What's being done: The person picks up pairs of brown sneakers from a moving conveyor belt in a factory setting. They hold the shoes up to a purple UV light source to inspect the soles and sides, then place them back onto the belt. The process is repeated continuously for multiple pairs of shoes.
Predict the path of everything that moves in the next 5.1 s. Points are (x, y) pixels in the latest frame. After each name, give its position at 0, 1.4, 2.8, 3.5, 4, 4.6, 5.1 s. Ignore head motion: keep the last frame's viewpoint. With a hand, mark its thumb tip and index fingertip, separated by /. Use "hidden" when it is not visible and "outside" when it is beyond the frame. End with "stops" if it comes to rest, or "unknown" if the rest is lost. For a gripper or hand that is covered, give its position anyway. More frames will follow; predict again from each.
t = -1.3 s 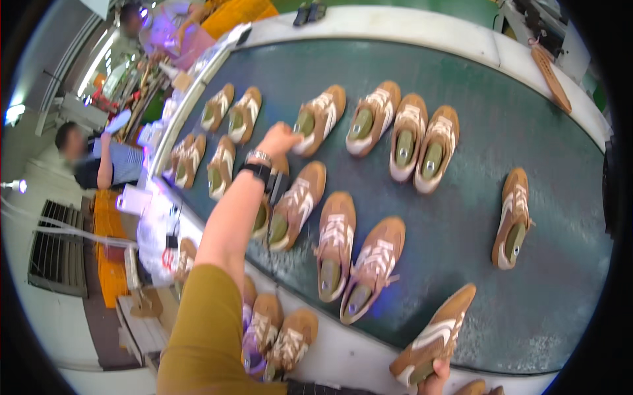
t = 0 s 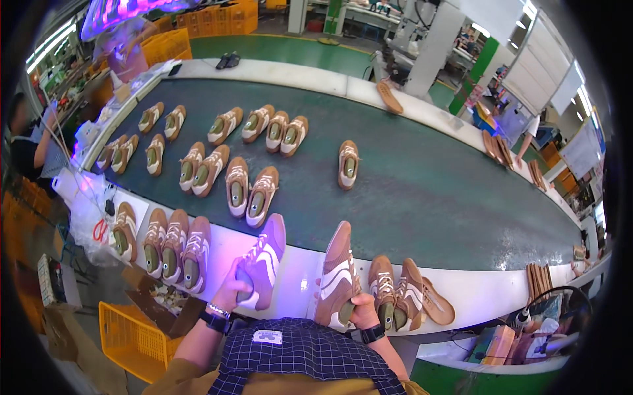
brown sneaker with white stripes: (336, 276) (283, 278) (295, 276) (286, 266) (286, 260) (276, 240) (304, 236)
brown sneaker with white stripes: (261, 263) (230, 279) (229, 273) stops
brown sneaker with white stripes: (196, 253) (196, 253) (196, 246) (209, 247) (232, 255) (241, 243) (239, 233)
left hand: (248, 289)/(249, 259) (216, 313)/(223, 274) (212, 271)/(195, 253) (201, 274)/(203, 244) (210, 284)/(225, 242) (222, 256)/(244, 233) (231, 238)/(245, 223)
right hand: (353, 299)/(334, 276) (318, 304)/(294, 271) (319, 294)/(311, 270) (312, 289)/(300, 259) (317, 291)/(300, 255) (315, 262)/(300, 233) (324, 244)/(315, 227)

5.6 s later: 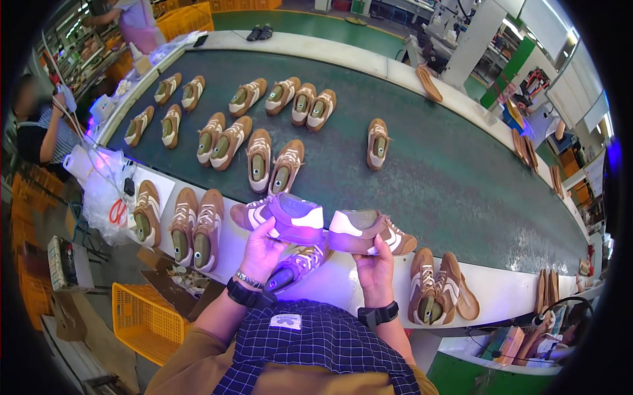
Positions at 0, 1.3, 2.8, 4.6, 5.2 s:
brown sneaker with white stripes: (370, 233) (371, 240) (387, 148) stops
brown sneaker with white stripes: (298, 265) (298, 265) (306, 258) (275, 270) (289, 244)
brown sneaker with white stripes: (280, 218) (289, 224) (307, 171) stops
brown sneaker with white stripes: (421, 285) (421, 285) (421, 285) (347, 260) (362, 245)
left hand: (273, 219)/(277, 207) (283, 221)/(291, 210) (287, 287)/(277, 252) (256, 287)/(278, 238) (274, 263)/(288, 217)
right hand: (379, 237)/(374, 225) (379, 243)/(375, 228) (376, 273)/(388, 260) (355, 305)/(357, 260) (375, 284)/(378, 247)

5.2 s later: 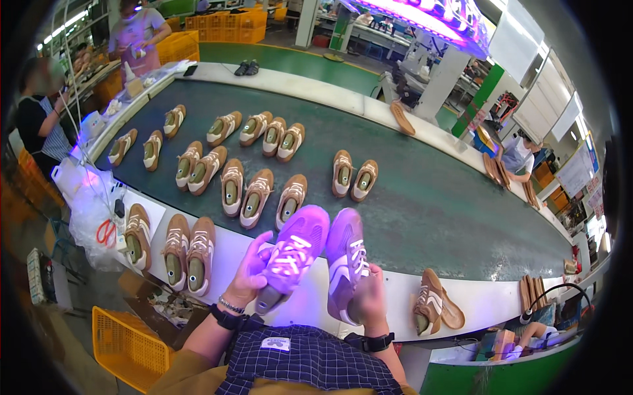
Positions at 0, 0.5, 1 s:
brown sneaker with white stripes: (291, 257) (304, 264) (285, 243)
left hand: (270, 282)/(279, 241) (290, 253)/(306, 249) (274, 244)/(277, 234)
right hand: (363, 297)/(362, 266) (359, 266)/(343, 257) (367, 266)/(365, 257)

